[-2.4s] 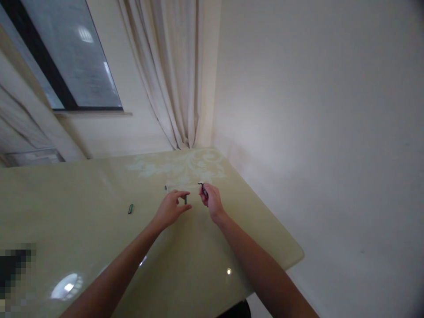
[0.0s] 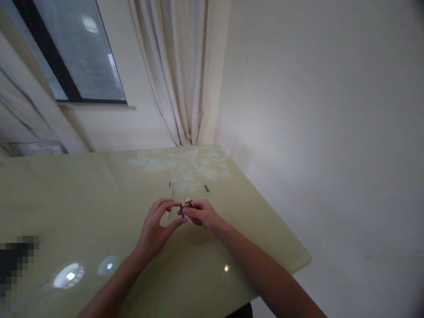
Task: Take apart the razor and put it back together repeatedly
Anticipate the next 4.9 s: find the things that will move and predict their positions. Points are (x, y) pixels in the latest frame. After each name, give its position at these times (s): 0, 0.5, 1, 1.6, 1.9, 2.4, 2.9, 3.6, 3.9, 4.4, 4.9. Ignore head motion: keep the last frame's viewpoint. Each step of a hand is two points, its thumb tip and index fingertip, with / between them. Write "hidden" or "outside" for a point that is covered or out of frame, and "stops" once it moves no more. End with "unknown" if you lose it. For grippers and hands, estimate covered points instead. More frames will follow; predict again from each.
black and silver razor handle: (192, 205) (192, 205) (188, 209) (190, 210) stops
right hand: (183, 210)/(180, 214) (185, 207)/(180, 214) (186, 210)/(182, 219) (185, 211)/(184, 221) (184, 212)/(184, 221) (183, 215)/(186, 226) (184, 213)/(186, 224) (183, 216)/(182, 222) (183, 214)/(185, 223) (182, 213)/(180, 219) (182, 214)/(181, 221)

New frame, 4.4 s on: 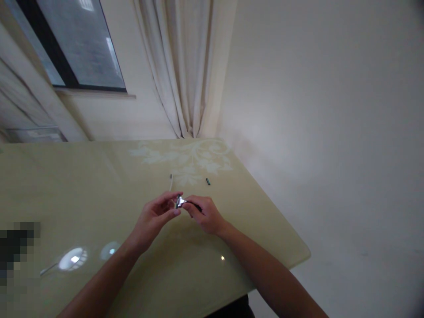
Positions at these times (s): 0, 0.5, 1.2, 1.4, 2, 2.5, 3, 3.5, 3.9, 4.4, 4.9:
black and silver razor handle: (191, 203) (192, 204) (218, 182) (197, 192) (212, 174) (226, 175) (225, 176) (226, 182) stops
green and black razor cartridge: (208, 182) (208, 182) (208, 182) (208, 182) (208, 182) (208, 182) (208, 182) (208, 182) (208, 182) (190, 195) (188, 196)
green and black razor cartridge: (178, 201) (179, 203) (212, 176) (190, 190) (206, 170) (220, 169) stops
white toothbrush with dark bristles: (171, 187) (171, 187) (171, 187) (171, 187) (171, 187) (172, 192) (163, 195) (219, 189) (236, 174) (211, 186) (198, 195)
left hand: (181, 210)/(181, 194) (182, 211)/(183, 194) (175, 199)/(174, 201) (183, 208)/(182, 189) (172, 197)/(167, 195) (171, 201)/(164, 211) (166, 201)/(161, 210) (201, 197)/(197, 205) (204, 185)/(199, 176) (188, 195)/(189, 188) (189, 198)/(188, 189)
right hand: (183, 205)/(181, 211) (183, 206)/(182, 212) (209, 182)/(210, 187) (197, 192)/(192, 200) (210, 178)/(207, 176) (223, 175)/(222, 175) (221, 174)/(219, 174) (206, 174)/(199, 183) (229, 167)/(219, 175) (198, 186)/(198, 191) (189, 195)/(190, 198)

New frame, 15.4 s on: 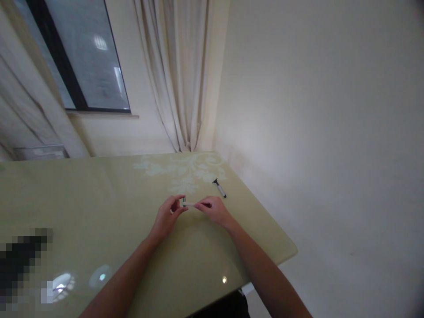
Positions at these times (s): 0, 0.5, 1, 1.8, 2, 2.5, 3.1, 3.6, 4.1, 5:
white toothbrush with dark bristles: (196, 206) (198, 201) (198, 204) (197, 210) (198, 206) (198, 207) (199, 204) (199, 202) (198, 202) (220, 182)
right hand: (196, 202)/(197, 207) (197, 201)/(199, 206) (195, 207)/(199, 213) (195, 208)/(194, 214) (196, 206)/(195, 212) (196, 207)/(195, 214) (198, 203)/(196, 213) (198, 203)/(198, 214) (196, 205)/(198, 216) (221, 178)/(211, 184)

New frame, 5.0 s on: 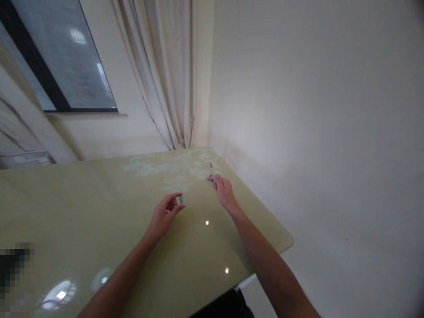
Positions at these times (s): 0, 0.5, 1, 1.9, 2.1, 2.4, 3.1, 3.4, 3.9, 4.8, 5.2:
green and black razor cartridge: (181, 200) (201, 188) stops
white toothbrush with dark bristles: (214, 178) (228, 177) (226, 182) stops
left hand: (184, 203)/(183, 195) (203, 190)/(198, 186) (203, 192)/(200, 187) (203, 191)/(200, 186) (202, 191)/(200, 186) (201, 190)/(200, 186) (191, 210)/(192, 214) (188, 219)/(188, 225) (185, 216)/(177, 229) (192, 215)/(185, 229) (191, 215)/(183, 229)
right hand: (215, 174)/(206, 181) (228, 178)/(226, 182) (230, 185)/(230, 182) (229, 184)/(228, 183) (229, 184)/(227, 183) (228, 184)/(227, 183) (197, 196)/(198, 198) (192, 206)/(192, 207) (196, 198)/(194, 197) (215, 186)/(212, 176) (214, 186)/(215, 179)

